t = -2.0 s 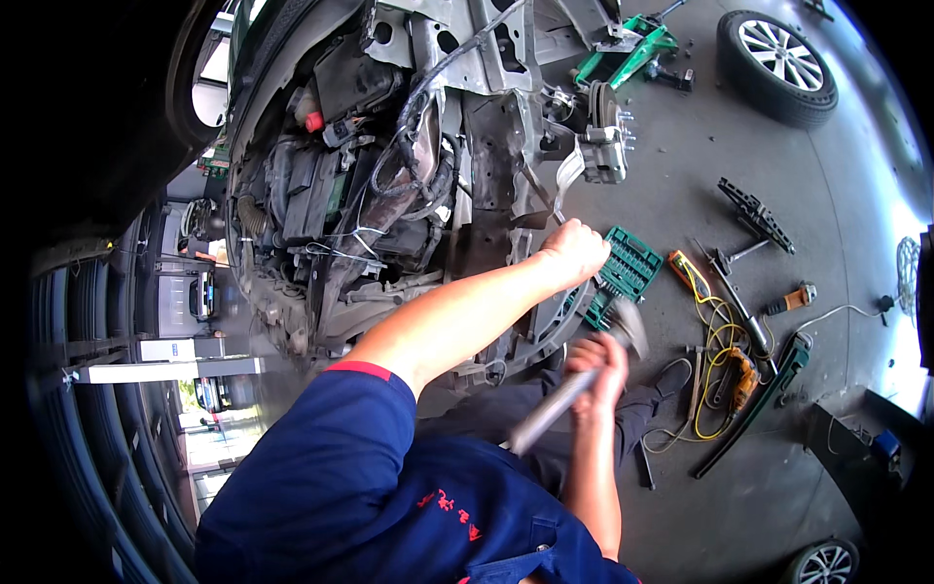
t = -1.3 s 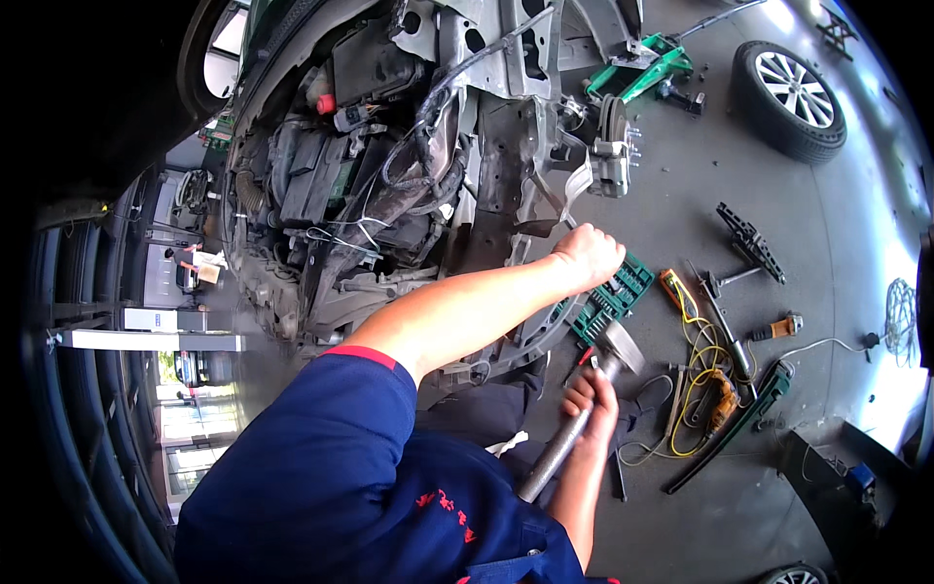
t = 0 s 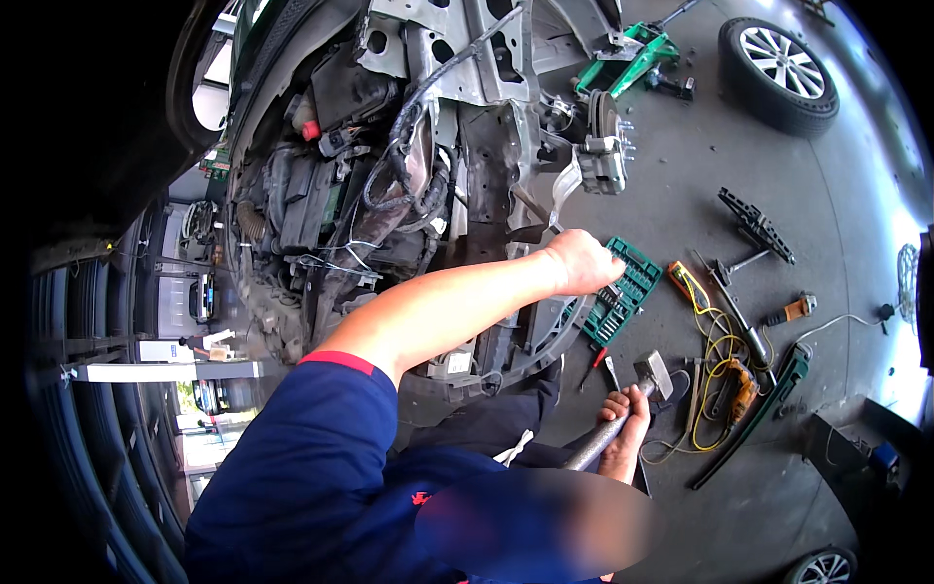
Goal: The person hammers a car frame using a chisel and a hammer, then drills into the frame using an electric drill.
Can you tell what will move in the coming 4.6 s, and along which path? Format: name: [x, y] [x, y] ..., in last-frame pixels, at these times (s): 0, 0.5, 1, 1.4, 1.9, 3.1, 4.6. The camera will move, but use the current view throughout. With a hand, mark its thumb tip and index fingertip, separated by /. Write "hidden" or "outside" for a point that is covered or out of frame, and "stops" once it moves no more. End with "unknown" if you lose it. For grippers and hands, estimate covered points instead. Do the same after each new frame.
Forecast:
steel sledge hammer with metal handle: [620, 418] [621, 378] [613, 387] [623, 398] [601, 373] [667, 393] [600, 408]
left hand: [602, 272]/[600, 268] [608, 262]/[605, 258] [614, 254]/[611, 250] [617, 254]/[614, 251] [615, 256]/[611, 253] [612, 255]/[610, 252] [579, 294]/[584, 287]
right hand: [638, 387]/[632, 393] [633, 363]/[623, 371] [616, 370]/[614, 388] [653, 361]/[646, 377] [608, 348]/[606, 362] [680, 362]/[674, 374] [603, 388]/[601, 391]

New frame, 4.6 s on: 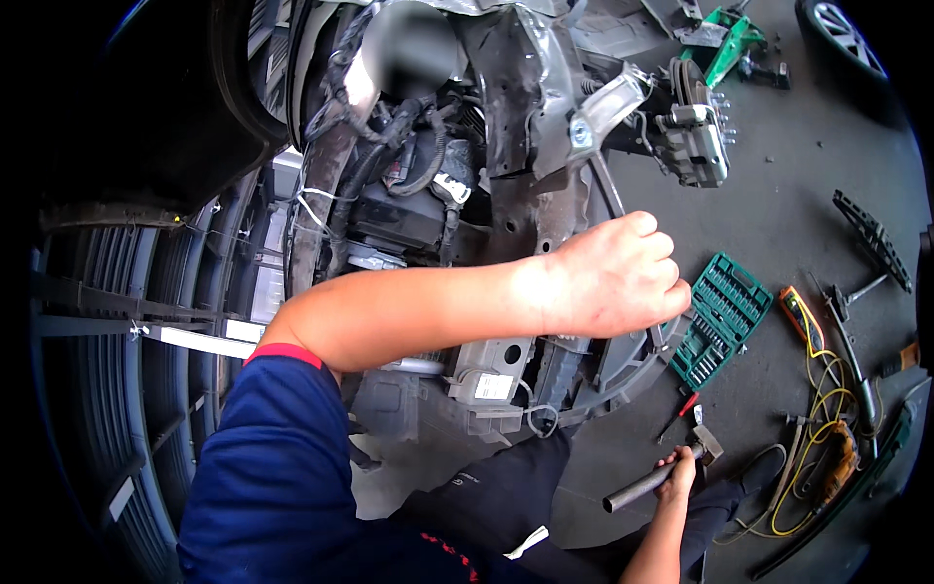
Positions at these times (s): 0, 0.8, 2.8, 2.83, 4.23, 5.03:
steel sledge hammer with metal handle: [671, 470] [663, 472] [609, 427] [602, 425] [603, 439] [663, 573]
long steel chisel: [616, 207] [614, 202] [638, 241] [636, 242] [642, 246] [627, 239]
left hand: [652, 299]/[660, 288] [645, 265]/[644, 260] [655, 265]/[652, 260] [656, 265]/[652, 260] [663, 266]/[658, 260] [644, 279]/[635, 281]
right hand: [681, 446]/[677, 450] [678, 444]/[674, 455] [641, 393]/[633, 416] [636, 386]/[627, 408] [630, 401]/[621, 420] [681, 543]/[675, 560]

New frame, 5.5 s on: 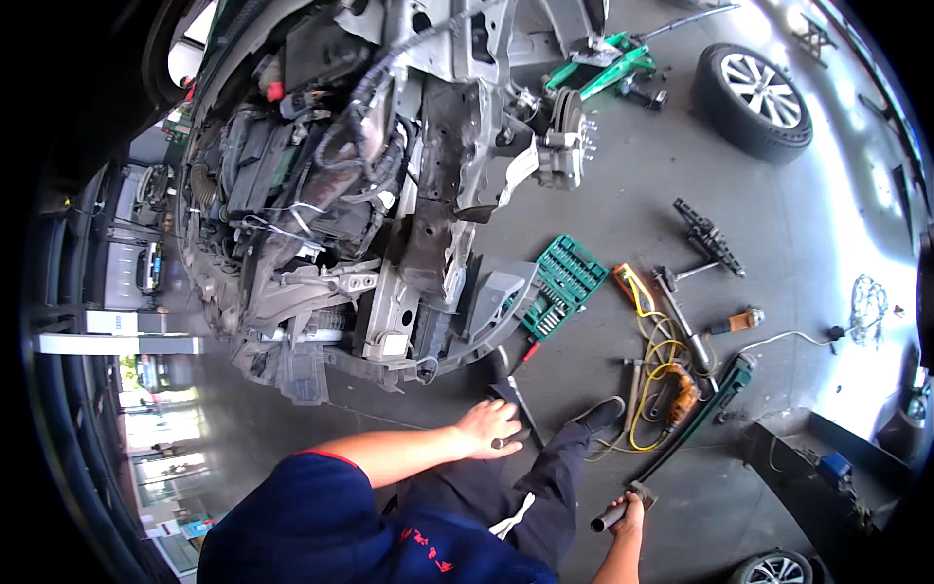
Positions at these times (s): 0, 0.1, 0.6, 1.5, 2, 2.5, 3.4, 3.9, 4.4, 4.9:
steel sledge hammer with metal handle: [625, 508] [610, 483] [571, 378] [567, 399] hidden hidden hidden hidden hidden hidden
long steel chisel: [498, 441] [482, 441] [460, 449] [501, 418] [504, 333] [370, 306] [271, 218] [269, 213] [287, 268] [499, 255]
left hand: [518, 444]/[513, 434] [502, 442]/[495, 441] [463, 462]/[465, 456] [489, 452]/[498, 440] [422, 372]/[433, 357] [381, 331]/[417, 315] [271, 213]/[268, 216] [269, 213]/[267, 214] [322, 243]/[343, 266] [272, 172]/[273, 168]
right hand: [624, 493]/[623, 496] [610, 472]/[608, 475] [565, 394]/[575, 395] [509, 416]/[499, 430] [489, 338]/[491, 334] [403, 342]/[391, 317] [485, 186]/[508, 208] [470, 205]/[478, 222] [408, 370]/[405, 332] [520, 310]/[527, 328]

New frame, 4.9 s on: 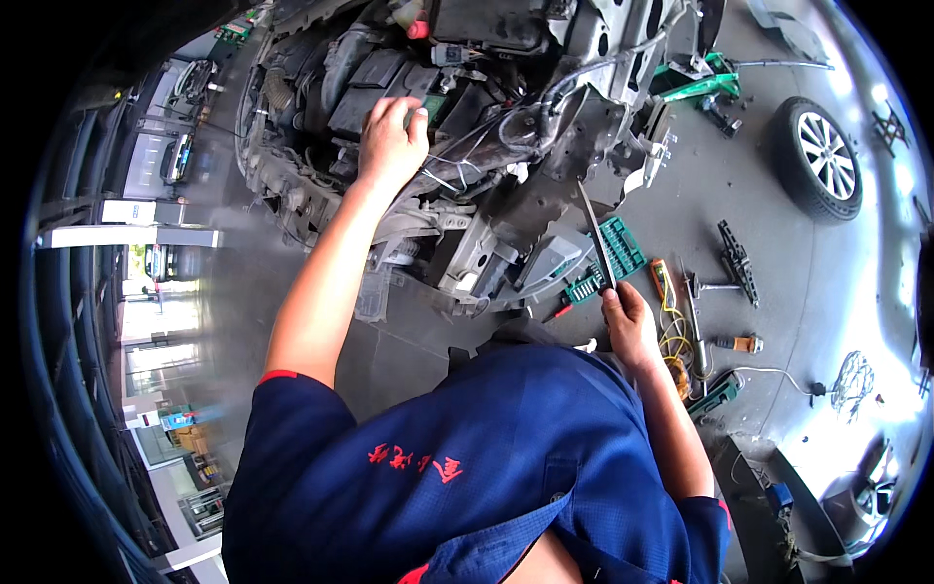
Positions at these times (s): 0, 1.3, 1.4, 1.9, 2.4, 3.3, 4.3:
long steel chisel: [600, 245] [602, 230] [602, 228] [592, 220] [581, 229] [607, 203] [612, 202]
left hand: [422, 118]/[420, 113] [403, 139]/[412, 147] [405, 138]/[414, 146] [399, 142]/[408, 149] [382, 143]/[390, 154] [353, 140]/[368, 143] [386, 147]/[391, 160]
right hand: [607, 291]/[605, 304] [617, 250]/[600, 259] [613, 248]/[596, 253] [593, 235]/[580, 241] [576, 254]/[560, 263] [585, 222]/[568, 224] [604, 228]/[588, 242]

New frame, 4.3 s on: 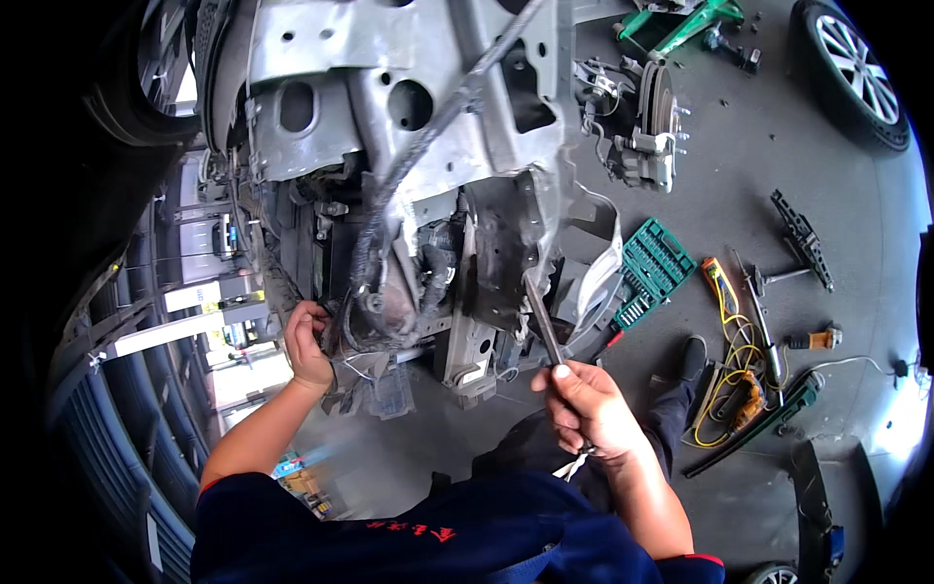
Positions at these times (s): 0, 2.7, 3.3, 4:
long steel chisel: [552, 343] [682, 375] stops
orange corded electric drill: [750, 400] [750, 400] [744, 393] [689, 455]
left hand: [303, 315]/[320, 317] [205, 282]/[192, 279] [201, 303]/[190, 299] [294, 311]/[296, 296]
right hand: [558, 367]/[536, 391] [700, 420]/[717, 424] [727, 407]/[740, 416] [690, 460]/[711, 446]

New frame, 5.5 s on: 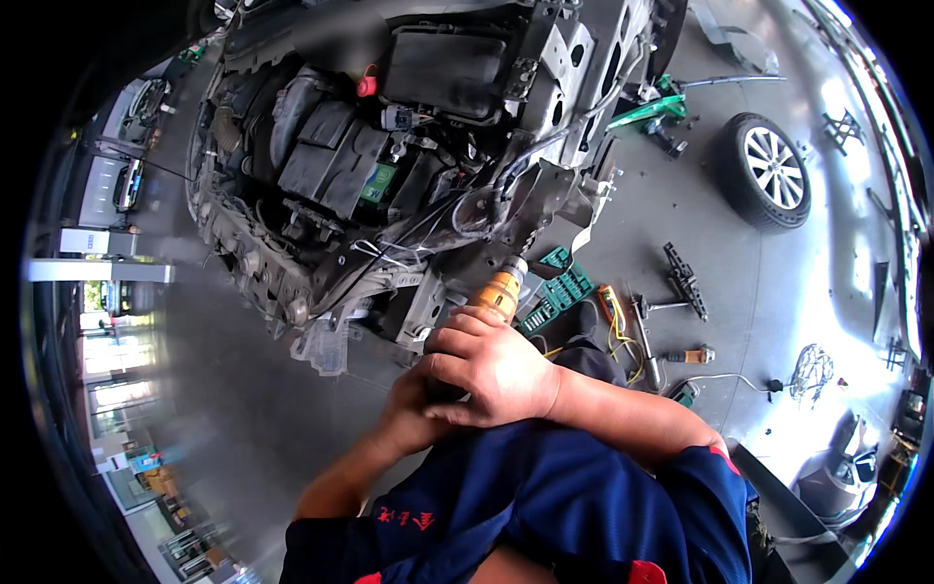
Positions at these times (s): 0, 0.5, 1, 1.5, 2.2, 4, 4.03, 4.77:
orange corded electric drill: [489, 310] [524, 248] [521, 239] [518, 236] [519, 235] [524, 223] stops
left hand: [470, 408]/[466, 372] [503, 357]/[493, 335] [501, 351]/[494, 326] [505, 357]/[490, 331] [512, 350]/[494, 329] [504, 350]/[487, 319] stops
right hand: [444, 407]/[424, 366] [476, 318]/[483, 302] [476, 309]/[483, 294] [469, 306]/[474, 288] [479, 310]/[490, 293] [489, 289]/[489, 275] [489, 290]/[489, 275] [496, 283]/[494, 270]

